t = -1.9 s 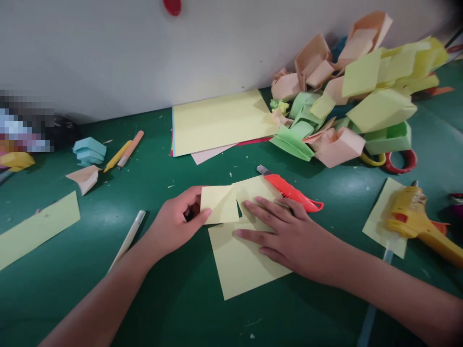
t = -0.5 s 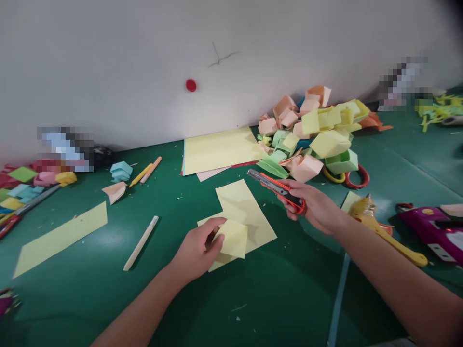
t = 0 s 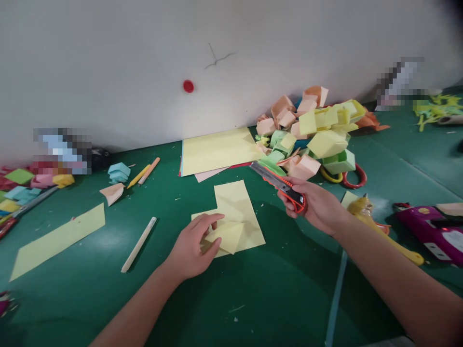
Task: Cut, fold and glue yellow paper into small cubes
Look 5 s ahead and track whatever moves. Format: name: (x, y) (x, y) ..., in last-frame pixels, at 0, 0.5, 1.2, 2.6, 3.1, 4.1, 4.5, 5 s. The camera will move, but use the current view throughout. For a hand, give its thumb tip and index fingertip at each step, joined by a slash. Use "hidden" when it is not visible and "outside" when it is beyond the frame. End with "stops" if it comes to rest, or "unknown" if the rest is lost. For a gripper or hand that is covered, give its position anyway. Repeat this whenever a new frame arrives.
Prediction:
small yellow paper square: (227, 236) (243, 227) stops
orange utility knife: (281, 186) (278, 199) (275, 202) (281, 182) (271, 194) (276, 194) stops
L-shaped yellow paper sheet: (239, 212) (233, 195) stops
left hand: (219, 236)/(222, 218) (265, 209)/(267, 198) (270, 207)/(271, 208) (198, 167)/(196, 169) (156, 156)/(153, 154) (256, 220)/(262, 217) (260, 225)/(262, 218) (263, 224)/(268, 216)
right hand: (291, 187)/(278, 182) (289, 196)/(270, 191) (284, 200)/(264, 196) (287, 191)/(279, 177) (278, 203)/(269, 187) (259, 223)/(256, 223) (262, 227)/(265, 228) (263, 222)/(263, 226)

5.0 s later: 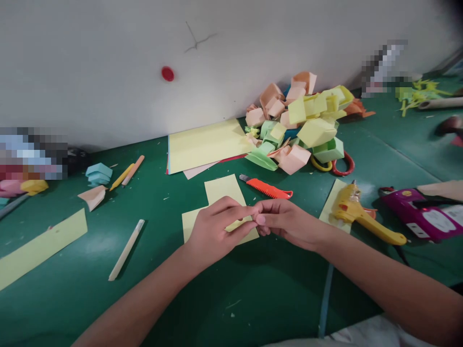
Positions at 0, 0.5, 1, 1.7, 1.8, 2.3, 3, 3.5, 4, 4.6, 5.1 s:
small yellow paper square: (234, 226) (234, 226) (234, 226) (234, 226) (234, 226) (219, 213) (220, 213) (218, 218) (218, 222) (220, 233) (219, 234)
left hand: (254, 221)/(259, 212) (248, 215)/(251, 218) (251, 222)/(247, 225) (237, 229)/(237, 234) (232, 228)/(232, 233) (222, 227)/(220, 233) (222, 227)/(220, 233) (205, 226)/(206, 224) (206, 225)/(203, 213) (210, 238)/(217, 230) (216, 241)/(214, 221)
right hand: (254, 219)/(255, 222) (252, 217)/(245, 215) (250, 222)/(249, 225) (368, 161)/(367, 167) (388, 161)/(387, 164) (368, 176)/(365, 177) (373, 177)/(362, 174) (315, 207)/(304, 203) (248, 225)/(239, 225) (246, 245)/(230, 229) (250, 253)/(230, 233)

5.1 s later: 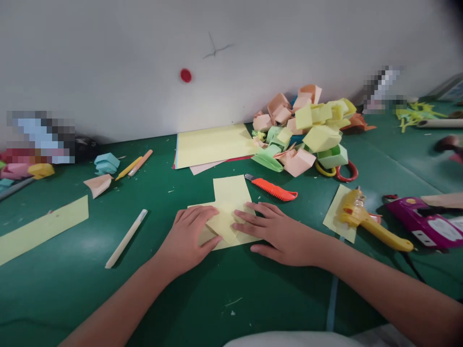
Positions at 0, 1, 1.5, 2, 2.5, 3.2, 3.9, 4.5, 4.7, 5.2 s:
small yellow paper square: (226, 221) (244, 227) (244, 231) (244, 225) (244, 226) (242, 229) (240, 225) stops
left hand: (218, 235)/(218, 216) (222, 237)/(228, 239) (233, 244)/(233, 247) (232, 244)/(235, 243) (230, 241)/(233, 243) (225, 237)/(231, 221) (226, 237)/(235, 229) stops
right hand: (253, 249)/(234, 228) (253, 253)/(243, 237) (247, 256)/(235, 236) (249, 237)/(243, 239) (252, 233)/(247, 236) (252, 228)/(251, 232) (248, 231)/(242, 225) stops

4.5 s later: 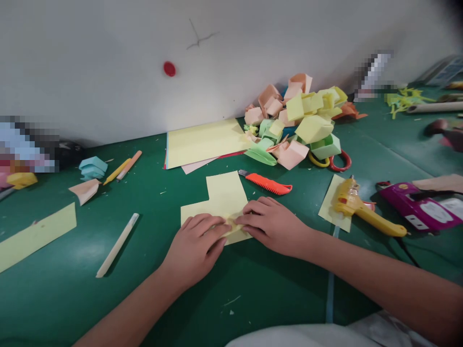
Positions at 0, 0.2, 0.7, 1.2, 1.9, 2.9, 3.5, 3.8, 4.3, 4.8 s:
left hand: (222, 237)/(231, 229) (222, 236)/(231, 229) (223, 236)/(230, 227) (222, 235)/(230, 227) (222, 235)/(230, 227) (224, 243)/(230, 231) (229, 263)/(228, 232) (230, 264)/(228, 229) (230, 264)/(229, 231) (211, 249)/(223, 244)
right hand: (246, 226)/(237, 224) (246, 226)/(237, 223) (246, 226)/(235, 221) (245, 225)/(236, 221) (246, 226)/(237, 223) (249, 227)/(231, 226) (247, 237)/(237, 233) (262, 227)/(255, 230) (258, 233)/(245, 228) (260, 232)/(248, 233)

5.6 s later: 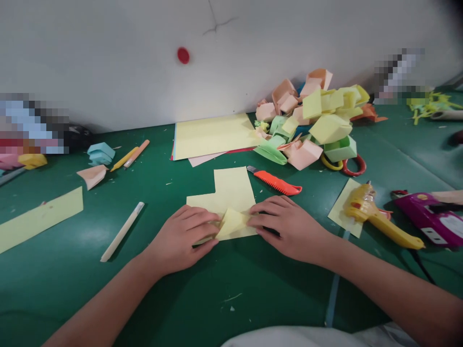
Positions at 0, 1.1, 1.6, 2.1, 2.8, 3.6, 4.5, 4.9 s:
small yellow paper square: (234, 225) (235, 229) (225, 212) (229, 208) (230, 212) (227, 214) (229, 215) (229, 221)
left hand: (215, 237)/(218, 234) (226, 232)/(225, 240) (219, 214)/(209, 221) (218, 211)/(207, 220) (218, 210)/(228, 204) (215, 210)/(222, 209) (223, 224)/(228, 215) (222, 230)/(229, 225)
right hand: (259, 228)/(249, 226) (251, 233)/(250, 232) (236, 214)/(249, 216) (238, 205)/(244, 207) (240, 210)/(244, 214) (239, 213)/(233, 215) (242, 212)/(235, 217) (243, 226)/(237, 231)

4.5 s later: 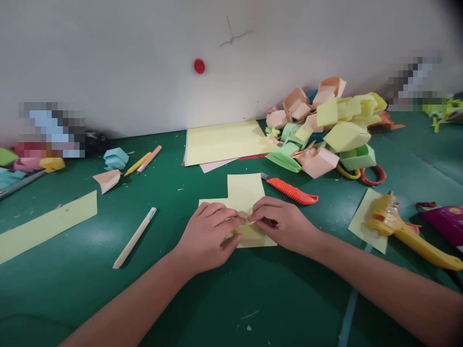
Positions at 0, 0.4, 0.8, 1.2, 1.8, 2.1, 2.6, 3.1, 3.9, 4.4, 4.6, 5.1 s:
small yellow paper square: (244, 223) (244, 230) (245, 230) (248, 233) stops
left hand: (237, 232)/(243, 223) (237, 238)/(244, 234) (236, 241)/(244, 236) (236, 243)/(245, 236) (231, 244)/(246, 239) (231, 242)/(244, 238) (232, 242)/(244, 238) (232, 241)/(244, 239) (234, 242)/(242, 241) (236, 243)/(242, 242) (235, 245)/(241, 242) (236, 247)/(238, 242)
right hand: (257, 220)/(250, 225) (259, 235)/(252, 240) (261, 236)/(258, 243) (264, 236)/(259, 244) (267, 238)/(261, 243) (266, 239)/(261, 244) (267, 239)/(260, 243) (268, 239)/(261, 243) (273, 231)/(259, 242) (274, 231)/(260, 242) (276, 229)/(260, 243) (271, 232)/(260, 243)

